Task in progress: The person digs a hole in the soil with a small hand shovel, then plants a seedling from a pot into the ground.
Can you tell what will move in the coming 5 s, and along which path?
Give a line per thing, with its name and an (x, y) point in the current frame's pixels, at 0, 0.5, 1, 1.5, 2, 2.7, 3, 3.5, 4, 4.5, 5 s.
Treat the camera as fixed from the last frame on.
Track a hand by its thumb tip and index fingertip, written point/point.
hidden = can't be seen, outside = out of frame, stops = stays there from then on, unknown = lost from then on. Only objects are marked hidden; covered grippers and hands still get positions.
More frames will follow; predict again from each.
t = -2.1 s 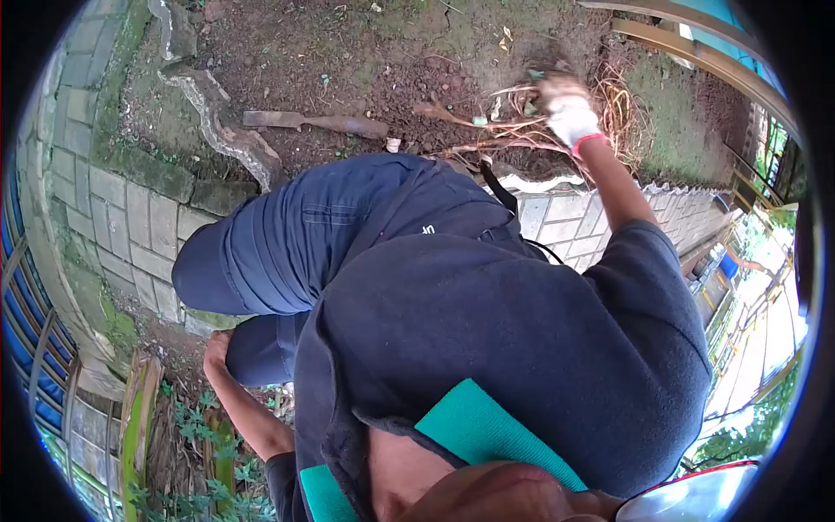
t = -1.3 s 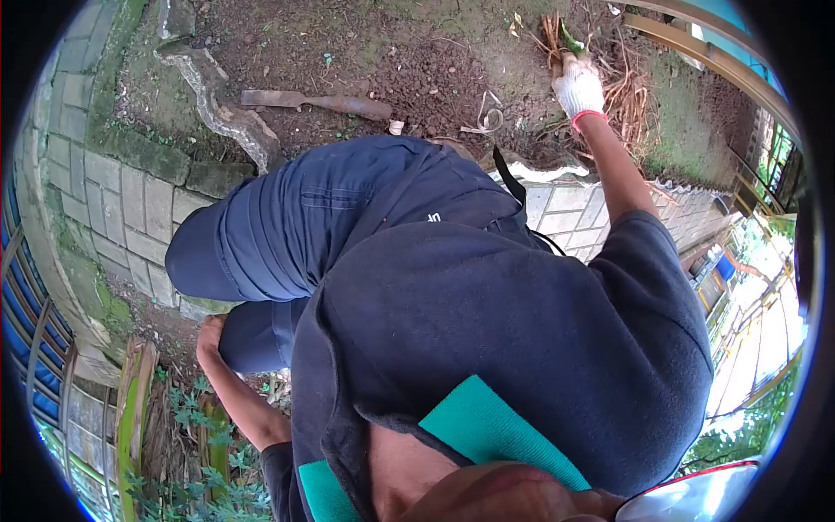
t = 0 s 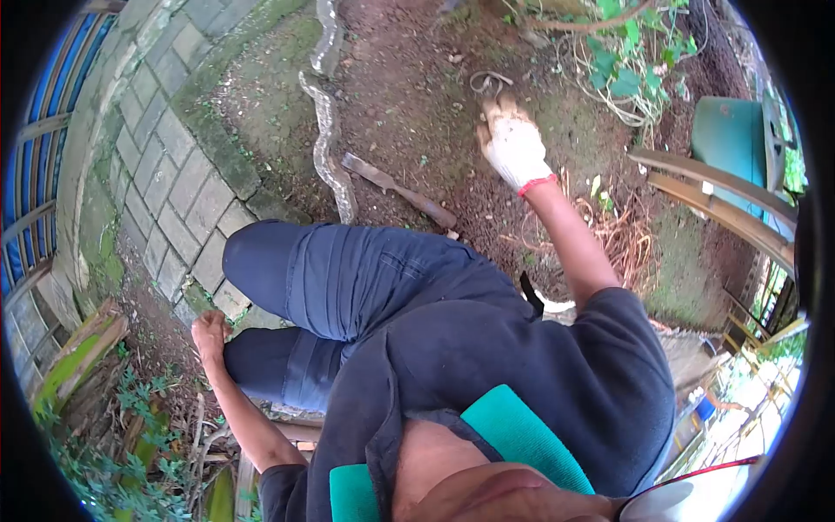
small rusty hand shovel: (398, 189) (398, 189) (394, 185) (510, 95) (505, 88) (470, 37) (462, 36) (485, 53) (461, 15) (460, 18) (465, 26)
small curled vine piece: (489, 84) (507, 221) stops
left hand: (221, 314)/(222, 316) (213, 294)/(210, 291) (340, 128)/(310, 86) (333, 141)/(308, 94) (336, 136)/(303, 94) (341, 114)/(298, 97) stops
right hand: (484, 130)/(488, 107) (481, 165)/(492, 158) (430, 219)/(431, 197) (511, 118)/(514, 113) (507, 84)/(504, 103) (473, 37)/(471, 55) (460, 45)/(464, 60) (482, 81)/(491, 76) (460, 36)/(461, 55) (463, 20)/(464, 30) (472, 58)/(486, 57)

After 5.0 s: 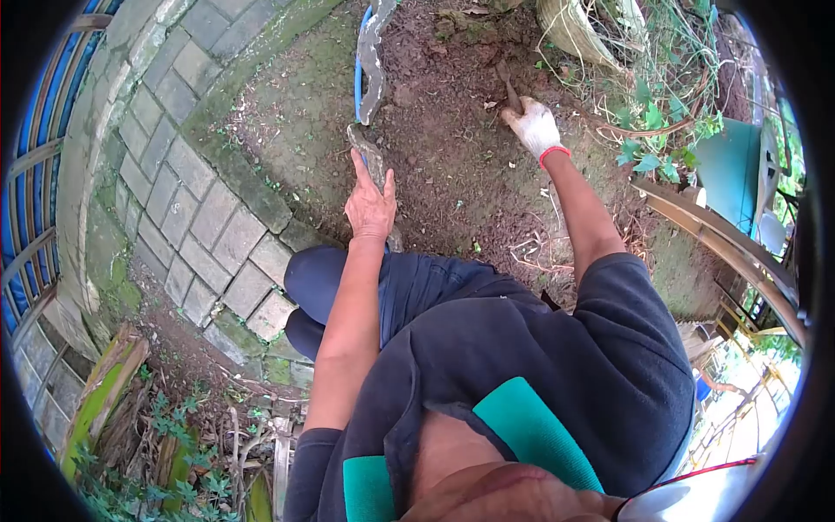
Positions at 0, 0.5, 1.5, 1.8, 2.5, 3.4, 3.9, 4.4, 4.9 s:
small rusty hand shovel: (510, 91) (508, 91) (529, 111) (503, 96) (487, 196) stops
left hand: (390, 173)/(346, 149) (390, 175)/(347, 153) (391, 173)/(346, 151) (391, 172)/(347, 150) (391, 171)/(346, 149) (390, 171)/(348, 150) (390, 172)/(358, 157) (389, 171)/(362, 160) (391, 173)/(367, 165)
right hand: (508, 112)/(518, 107) (506, 107)/(515, 108) (529, 134)/(530, 143) (501, 127)/(510, 127) (458, 89)/(458, 92) (457, 85)/(460, 87) (470, 89)/(465, 88) (469, 86)/(466, 88) (551, 69)/(543, 84)

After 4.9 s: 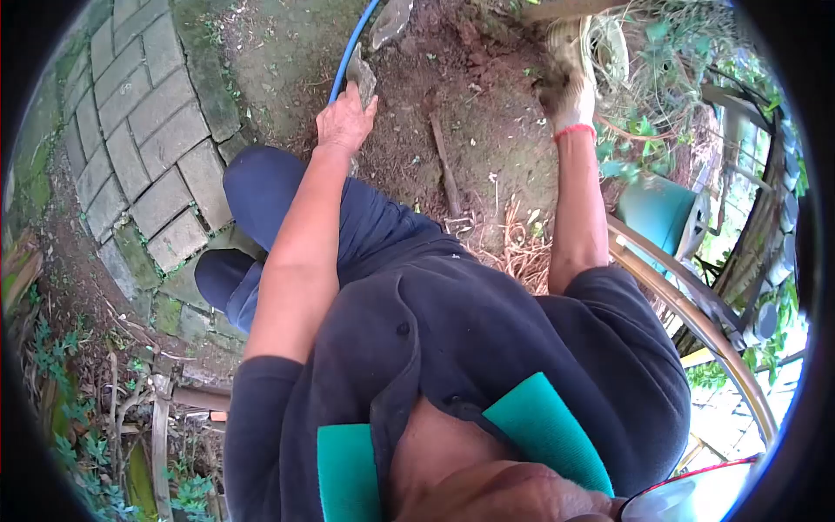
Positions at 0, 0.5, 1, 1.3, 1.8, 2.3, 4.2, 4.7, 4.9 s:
small rusty hand shovel: (445, 167) (445, 167) (445, 167) (445, 167) (445, 167) (445, 167) (445, 167) (459, 144) (494, 120)
left hand: (377, 100)/(353, 88) (376, 102)/(350, 88) (374, 97)/(350, 83) (375, 97)/(351, 86) (375, 101)/(350, 90) (377, 102)/(351, 90) (368, 107)/(339, 86) (378, 82)/(347, 40) (381, 82)/(349, 36)
right hand: (554, 66)/(542, 74) outside outside (556, 12)/(555, 18) (430, 73)/(436, 60) (518, 258)/(525, 262) (592, 225)/(587, 220) (469, 173)/(469, 158) (500, 127)/(497, 117)

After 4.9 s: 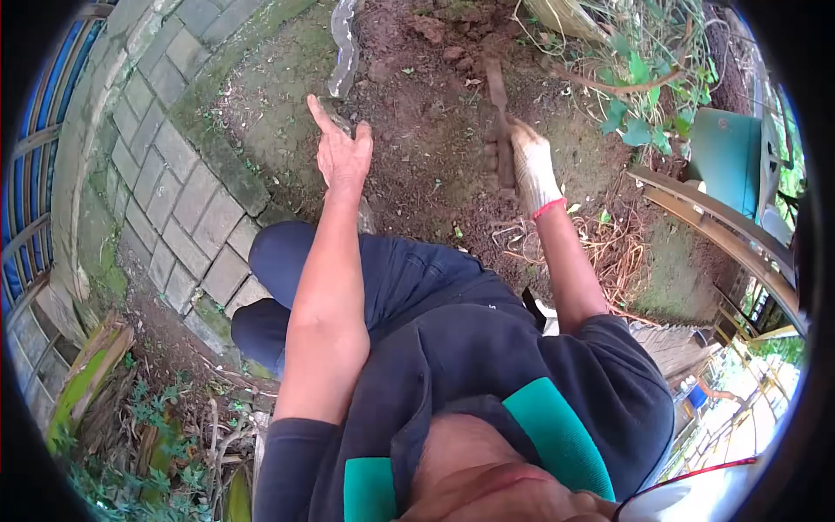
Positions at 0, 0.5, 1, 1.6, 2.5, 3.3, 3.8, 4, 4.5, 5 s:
small rusty hand shovel: (501, 115) (471, 48) (507, 116) (462, 38) (480, 51) (497, 93) (471, 49) (462, 40) (486, 24) (493, 79)
right hand: (504, 125)/(502, 111) (466, 58)/(471, 59) (500, 93)/(496, 99) (452, 53)/(459, 58) (473, 45)/(477, 51) (493, 94)/(495, 101) (464, 42)/(469, 49) (457, 50)/(468, 58) (475, 37)/(482, 44) (484, 80)/(487, 92)

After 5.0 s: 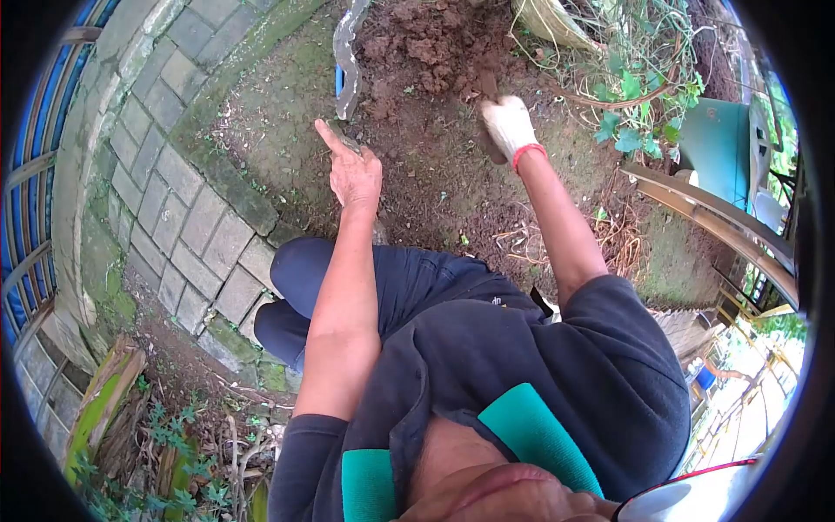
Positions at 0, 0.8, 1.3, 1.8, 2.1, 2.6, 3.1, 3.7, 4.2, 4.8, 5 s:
small rusty hand shovel: (491, 94) (467, 60) (484, 90) (472, 54) (459, 89) (488, 86) (457, 87) (500, 107) (473, 51) (509, 89) (490, 63)
right hand: (484, 96)/(486, 107) (462, 61)/(467, 66) (483, 96)/(491, 99) (465, 58)/(469, 67) (462, 100)/(473, 104) (481, 73)/(479, 81) (457, 74)/(453, 87) (491, 94)/(489, 102) (470, 55)/(475, 58) (504, 96)/(507, 102) (485, 64)/(490, 69)

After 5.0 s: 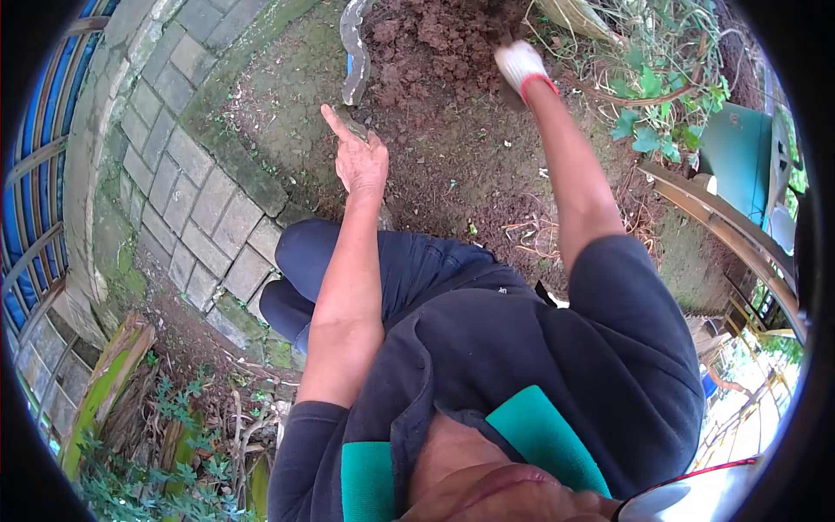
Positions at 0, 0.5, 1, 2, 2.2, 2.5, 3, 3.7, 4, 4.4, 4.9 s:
small rusty hand shovel: (506, 50) (484, 39) (503, 38) (500, 52) (492, 34) (492, 110) (446, 167) (436, 178) (499, 175) (529, 225) (529, 225)
tangle of leafy green vines: (655, 94) (655, 94) (655, 94) (655, 94) (655, 94) (655, 94) (655, 94) (655, 94) (655, 94) (655, 94) (615, 75)
left hand: (372, 139)/(316, 114) (371, 139)/(317, 113) (370, 137)/(316, 111) (370, 135)/(316, 110) (370, 137)/(317, 112) (378, 136)/(319, 108) (468, 160)/(417, 121) (442, 139)/(427, 136) (459, 160)/(452, 153) (364, 183)/(361, 173) (211, 333)/(209, 330)
right hand: (500, 51)/(506, 56) (479, 50)/(487, 55) (492, 51)/(494, 54) (493, 52)/(497, 57) (486, 42)/(491, 49) (498, 126)/(504, 131) (487, 220)/(481, 232) (503, 253)/(493, 261) (531, 234)/(530, 236) (639, 145)/(652, 137) (643, 129)/(646, 116)

